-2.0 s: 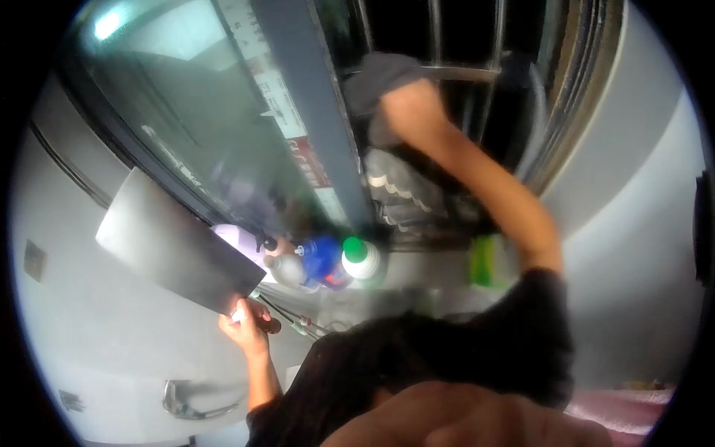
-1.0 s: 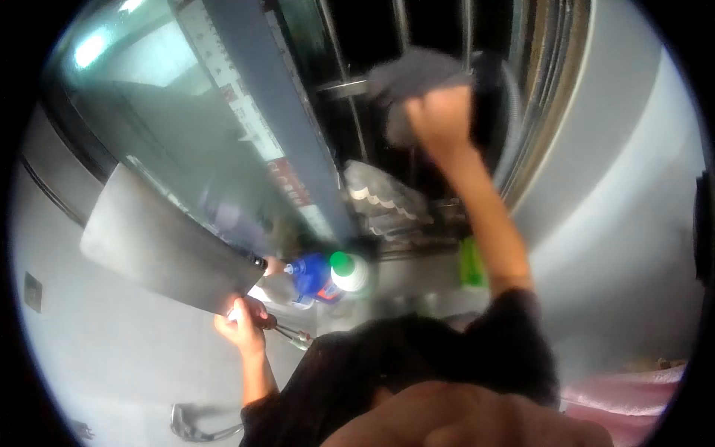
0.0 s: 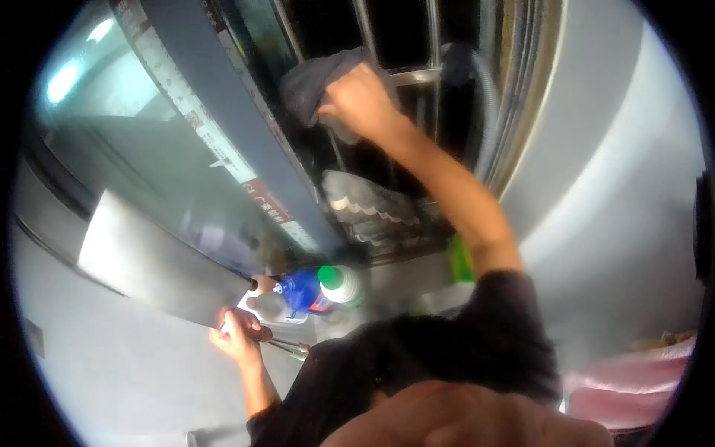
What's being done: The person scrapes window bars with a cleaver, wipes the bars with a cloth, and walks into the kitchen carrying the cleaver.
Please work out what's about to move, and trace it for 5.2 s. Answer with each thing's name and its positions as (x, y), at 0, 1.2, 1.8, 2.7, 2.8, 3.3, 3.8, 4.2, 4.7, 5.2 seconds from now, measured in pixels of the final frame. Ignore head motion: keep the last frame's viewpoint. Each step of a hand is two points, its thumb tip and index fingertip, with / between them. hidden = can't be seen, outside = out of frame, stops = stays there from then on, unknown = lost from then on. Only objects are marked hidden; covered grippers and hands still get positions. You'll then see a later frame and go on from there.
steel cleaver with wooden handle: (165, 264) (157, 303) (176, 296) (160, 288) (159, 290) (166, 306) (175, 307) (171, 299) (171, 313) (169, 321)
dark gray cloth: (331, 89) (424, 96) (416, 137) (401, 198) (394, 201) (311, 196) (284, 218) (300, 218) (344, 220) (360, 195)
gray-framed sliding glass window: (168, 151) (168, 151) (168, 151) (168, 151) (168, 151) (168, 151) (180, 176) (162, 157) (222, 158) (276, 179)
left hand: (230, 309)/(240, 316) (224, 329)/(235, 327) (225, 316)/(239, 329) (224, 318)/(237, 323) (224, 319)/(234, 320) (229, 330)/(237, 332) (232, 331)/(237, 330) (230, 325)/(236, 325) (228, 336)/(238, 340) (228, 335)/(239, 339)
right hand: (325, 109)/(338, 98) (404, 99)/(413, 94) (406, 88)/(407, 80) (389, 166)/(382, 169) (372, 182)/(375, 182) (333, 204)/(325, 185) (281, 204)/(262, 197) (289, 204)/(269, 189) (341, 190)/(327, 183) (367, 168)/(355, 164)

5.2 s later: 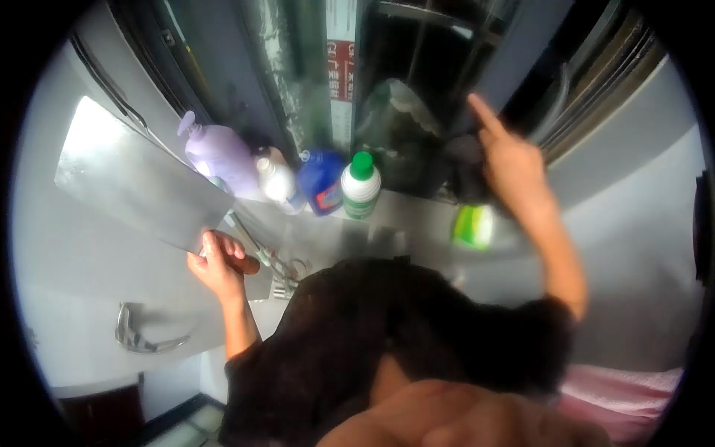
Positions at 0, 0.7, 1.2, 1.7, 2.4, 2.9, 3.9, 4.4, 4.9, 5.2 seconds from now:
steel cleaver with wooden handle: (143, 179) (147, 195) (196, 264) (206, 365) outside outside (210, 445) (149, 393) (123, 354) (103, 337)
dark gray cloth: (469, 168) (457, 226) (366, 212) (317, 228) (199, 326) (191, 384) outside hidden hidden hidden
gray-framed sliding glass window: (385, 78) (435, 93) (435, 93) (435, 93) (435, 93) (435, 93) (435, 93) (435, 93) (435, 93) hidden
left hand: (208, 230)/(219, 241) (210, 236)/(224, 252) (241, 279)/(246, 280) (243, 360)/(250, 361) (219, 436)/(225, 433) outside outside (175, 415)/(174, 414) (144, 379)/(144, 377) (121, 353)/(121, 350)
right hand: (500, 149)/(490, 133) (483, 214)/(470, 189) (378, 197)/(359, 190) (312, 218)/(302, 218) (192, 317)/(185, 317) (187, 386)/(186, 389) (206, 353)/(205, 353) (200, 346)/(200, 341) (211, 327)/(212, 319) (206, 316)/(206, 309)

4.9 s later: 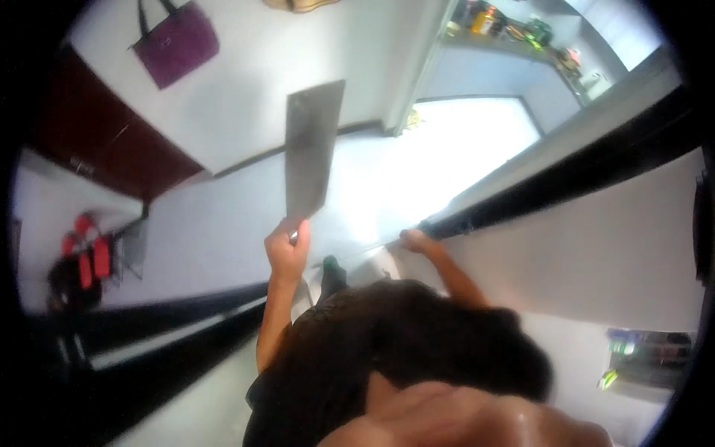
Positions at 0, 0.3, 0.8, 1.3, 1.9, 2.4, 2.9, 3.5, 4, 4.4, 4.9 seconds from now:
steel cleaver with wooden handle: (312, 154) (306, 91) (375, 66) (431, 58) (485, 47) (512, 44) (537, 48) (569, 62) (573, 63) (587, 72) (628, 125)
left hand: (304, 226)/(303, 220) (310, 149)/(312, 146) (354, 98)/(352, 103) (406, 69)/(402, 70) (469, 54)/(465, 57) (505, 51)/(502, 53) (529, 51)/(527, 51) (565, 64)/(564, 65) (573, 67)/(571, 68) (584, 75)/(583, 77) (584, 80)/(584, 81)
right hand: (399, 246)/(400, 238) (400, 230)/(402, 222) (396, 215)/(399, 215) (423, 195)/(424, 196) (439, 196)/(436, 197) (503, 145)/(502, 147) (507, 148)/(507, 150) (544, 143)/(542, 145) (577, 78)/(574, 78) (583, 74)/(582, 75) (620, 123)/(618, 122)

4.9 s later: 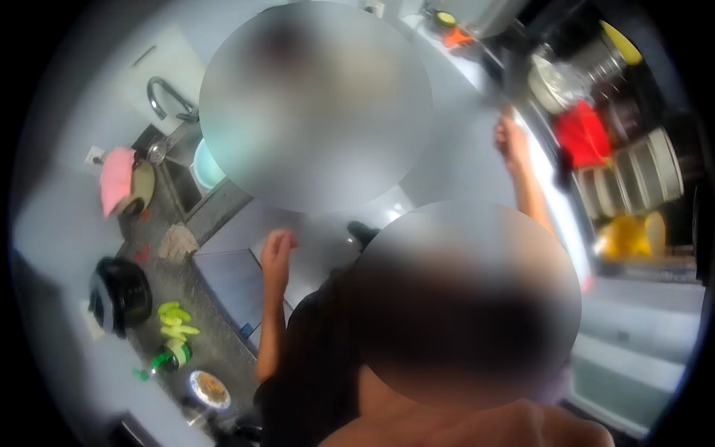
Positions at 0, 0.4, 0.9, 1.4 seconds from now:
steel cleaver with wooden handle: (513, 73) (495, 67) hidden hidden
left hand: (288, 237)/(292, 239) (274, 208)/(280, 209) (273, 238)/(278, 236) (311, 316)/(313, 312)
right hand: (504, 118)/(501, 129) (518, 86)/(518, 90) (410, 78)/(407, 79) (352, 87)/(352, 94)

